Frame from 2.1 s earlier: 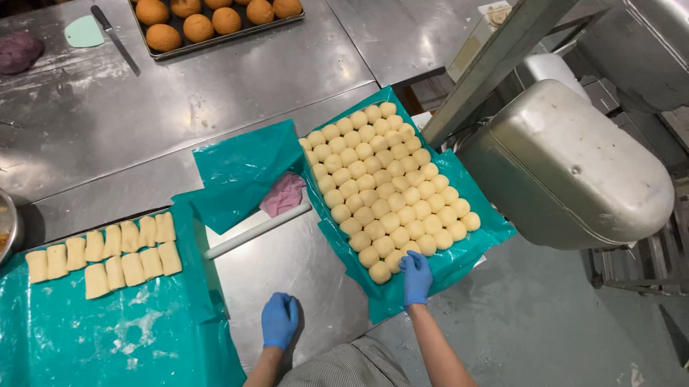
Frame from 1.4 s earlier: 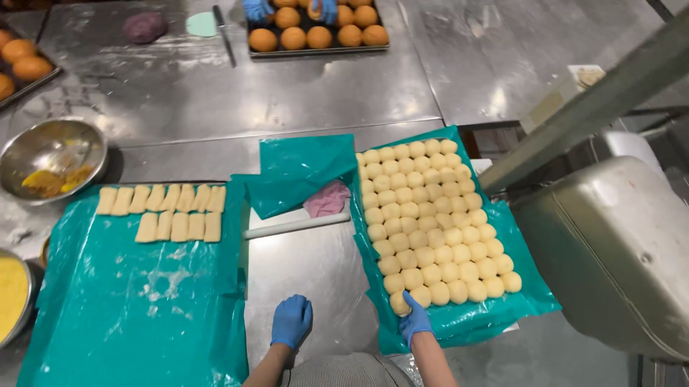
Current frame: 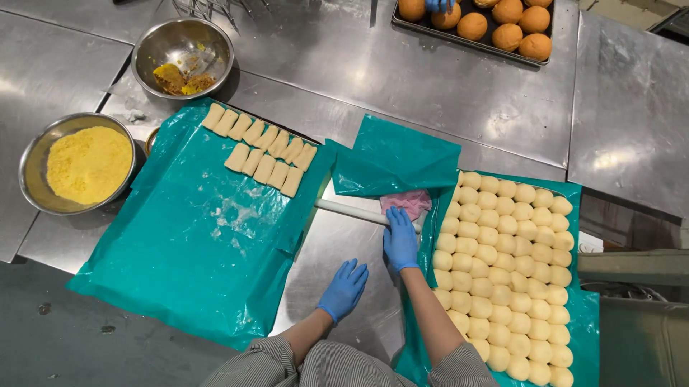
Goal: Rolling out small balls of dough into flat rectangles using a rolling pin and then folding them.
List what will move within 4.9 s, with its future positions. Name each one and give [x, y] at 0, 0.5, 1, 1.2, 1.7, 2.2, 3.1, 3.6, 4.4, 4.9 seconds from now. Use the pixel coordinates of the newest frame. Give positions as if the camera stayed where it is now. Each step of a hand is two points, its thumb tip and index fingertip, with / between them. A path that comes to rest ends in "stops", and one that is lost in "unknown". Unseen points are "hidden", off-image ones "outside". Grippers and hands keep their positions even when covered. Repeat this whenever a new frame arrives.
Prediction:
white rolling pin: [366, 215] [359, 238] [352, 290] [349, 277] [352, 238] [354, 243] [341, 291] [396, 285] stops
pale dough ball: hidden hidden [346, 266] [346, 266] [346, 266] [346, 266] [346, 266] [348, 292] [350, 289] [347, 283]
left hand: [362, 285]/[366, 270] [364, 288]/[367, 264] [329, 290]/[330, 273] [331, 271]/[331, 246] [342, 203]/[329, 176] [342, 214]/[335, 185] [326, 293]/[322, 265] [364, 263]/[366, 241] [344, 305]/[349, 277] [347, 318]/[343, 275]
right hand: [388, 228]/[388, 211] [377, 261]/[386, 244] [364, 302]/[367, 287] [361, 284]/[371, 264] [362, 234]/[365, 213] [365, 236]/[367, 220] [357, 308]/[364, 287] [391, 319]/[400, 307] [359, 302]/[362, 279] [346, 311]/[369, 280]

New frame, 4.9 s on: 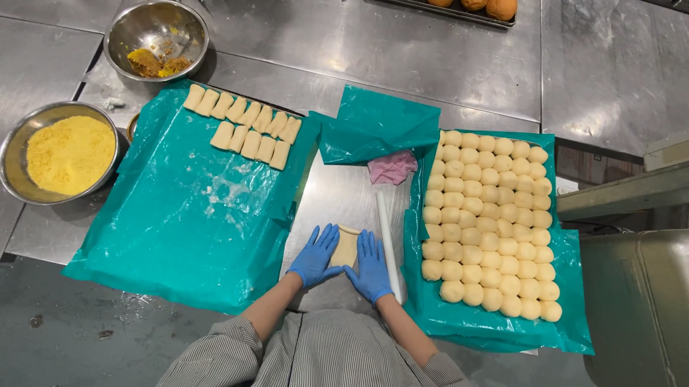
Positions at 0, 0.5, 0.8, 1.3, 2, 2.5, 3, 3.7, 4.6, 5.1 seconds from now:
pale dough ball: [343, 248] [343, 246] [343, 245] [344, 232] [343, 237] [338, 242] [343, 242] [313, 224] [232, 129] [215, 131]
left hand: [344, 271]/[337, 232] [342, 270]/[336, 229] [345, 262]/[338, 220] [343, 235]/[339, 199] [341, 234]/[341, 209] [338, 229]/[337, 209] [340, 245]/[338, 236] [303, 220]/[308, 213] [224, 114]/[218, 112] [213, 116]/[206, 111]
right hand: [343, 265]/[363, 234] [341, 267]/[358, 235] [343, 256]/[362, 224] [344, 237]/[362, 209] [356, 213]/[375, 184] [343, 223]/[343, 208] [339, 242]/[343, 233] [305, 224]/[314, 208] [316, 210]/[324, 197] [432, 117]/[438, 112]

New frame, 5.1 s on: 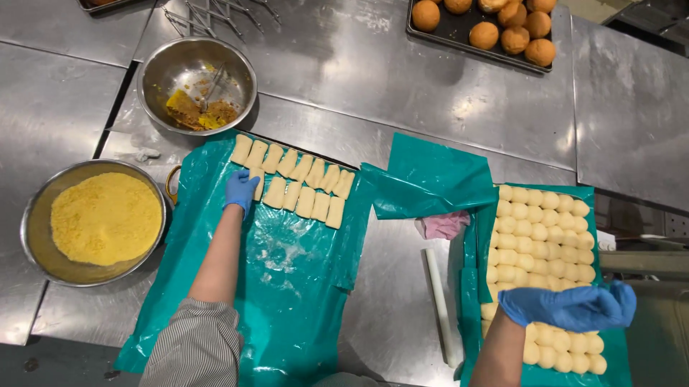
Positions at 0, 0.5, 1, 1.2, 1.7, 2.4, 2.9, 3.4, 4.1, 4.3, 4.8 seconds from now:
white rolling pin: [441, 306] [441, 306] [441, 306] [441, 306] [441, 306] [441, 306] [437, 313] [413, 313] [390, 283] [392, 287] [401, 305]
pale dough ball: [508, 356] [508, 356] [508, 356] [508, 356] [500, 364] [393, 316] [398, 324] [403, 334] [385, 311] stops
left hand: [264, 178]/[254, 171] [264, 179]/[252, 174] [259, 169]/[238, 160] [358, 245]/[357, 233] [420, 336]/[415, 332] [402, 317]/[392, 312] [419, 330]/[416, 309] [402, 316]/[405, 292] [380, 258]/[367, 231] [384, 257]/[374, 229] [387, 262]/[378, 237]
right hand: [541, 245]/[550, 243] [391, 309]/[393, 298] [396, 317]/[396, 304] [475, 343]/[487, 339] [517, 360]/[507, 356] [405, 321]/[412, 302] [440, 344]/[450, 329] [434, 338]/[437, 323] [404, 278]/[408, 251] [403, 296]/[399, 281] [421, 274]/[424, 255]

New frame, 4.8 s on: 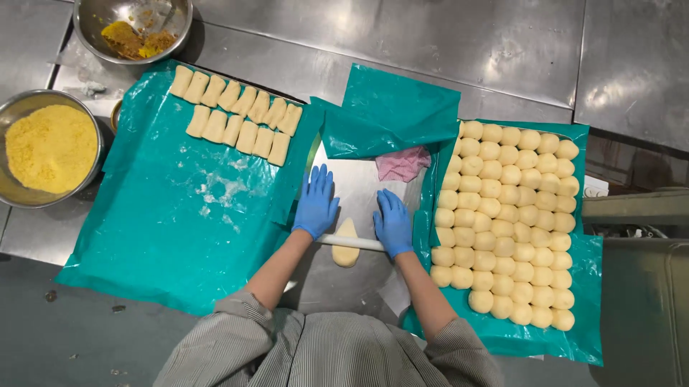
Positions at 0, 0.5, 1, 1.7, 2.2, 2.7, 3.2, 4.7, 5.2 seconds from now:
white rolling pin: [353, 243] [347, 284] [357, 257] [369, 194] stops
pale dough ball: [346, 245] [346, 245] [346, 245] [350, 262] [348, 266] [351, 279] [348, 276] [350, 279] [354, 276]
left hand: [338, 200]/[329, 175] [325, 284]/[318, 257] [338, 266]/[336, 240] [355, 235]/[352, 213] [352, 253]/[353, 234] [351, 270]/[351, 247] [343, 280]/[346, 259] [354, 318]/[349, 269] [356, 308]/[352, 266]
right hand: [375, 212]/[378, 192] [357, 291]/[370, 268] [372, 261]/[382, 238] [449, 212]/[449, 214] [373, 274]/[374, 259] [358, 268]/[364, 242] [357, 272]/[356, 256] [447, 241]/[452, 242] [485, 265]/[490, 266]

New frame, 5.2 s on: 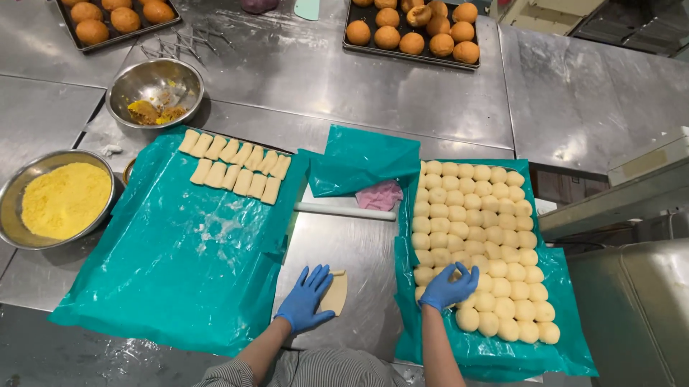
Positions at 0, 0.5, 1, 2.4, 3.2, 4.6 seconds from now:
left hand: [335, 316]/[330, 275] [333, 319]/[329, 276] [335, 312]/[328, 274] [336, 316]/[325, 271] [338, 316]/[328, 275] [329, 303]/[323, 274]
right hand: [452, 264]/[458, 266] [350, 291]/[354, 272] [429, 226]/[442, 225] [373, 254]/[377, 250] [428, 258]/[449, 252] [328, 301]/[339, 270]

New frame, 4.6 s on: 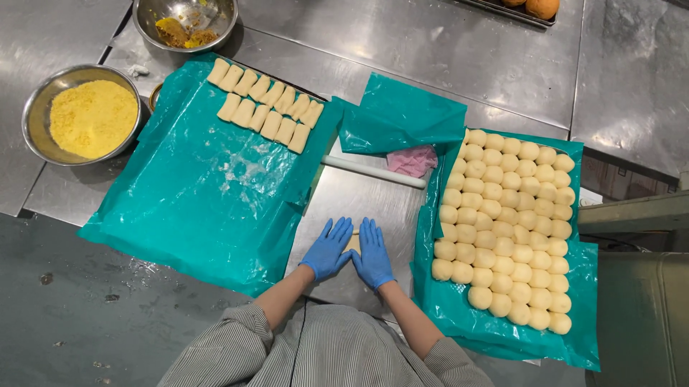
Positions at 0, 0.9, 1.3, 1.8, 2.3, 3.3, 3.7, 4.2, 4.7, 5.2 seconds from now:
pale dough ball: [353, 242] [350, 245] [352, 248] [311, 215] [243, 139] [220, 90] stops
pale dough ball: [480, 298] [480, 298] [480, 298] [480, 298] [480, 298] [480, 298] [480, 298] [468, 285] [380, 231] [355, 219]
left hand: [352, 255]/[349, 227] [345, 251]/[344, 227] [350, 256]/[350, 241] [309, 225]/[311, 217] [240, 141]/[243, 140] [220, 93]/[209, 89] [313, 145]/[307, 125] [364, 228]/[366, 220] [370, 229]/[374, 222] [350, 217]/[351, 209]
right hand: [350, 252]/[365, 224] [354, 252]/[359, 231] [353, 250]/[351, 242] [315, 218]/[313, 210] [279, 161]/[282, 151] [336, 211]/[345, 200] [439, 239]/[447, 234] [478, 285]/[470, 285] [375, 237]/[388, 230] [356, 227]/[363, 216]

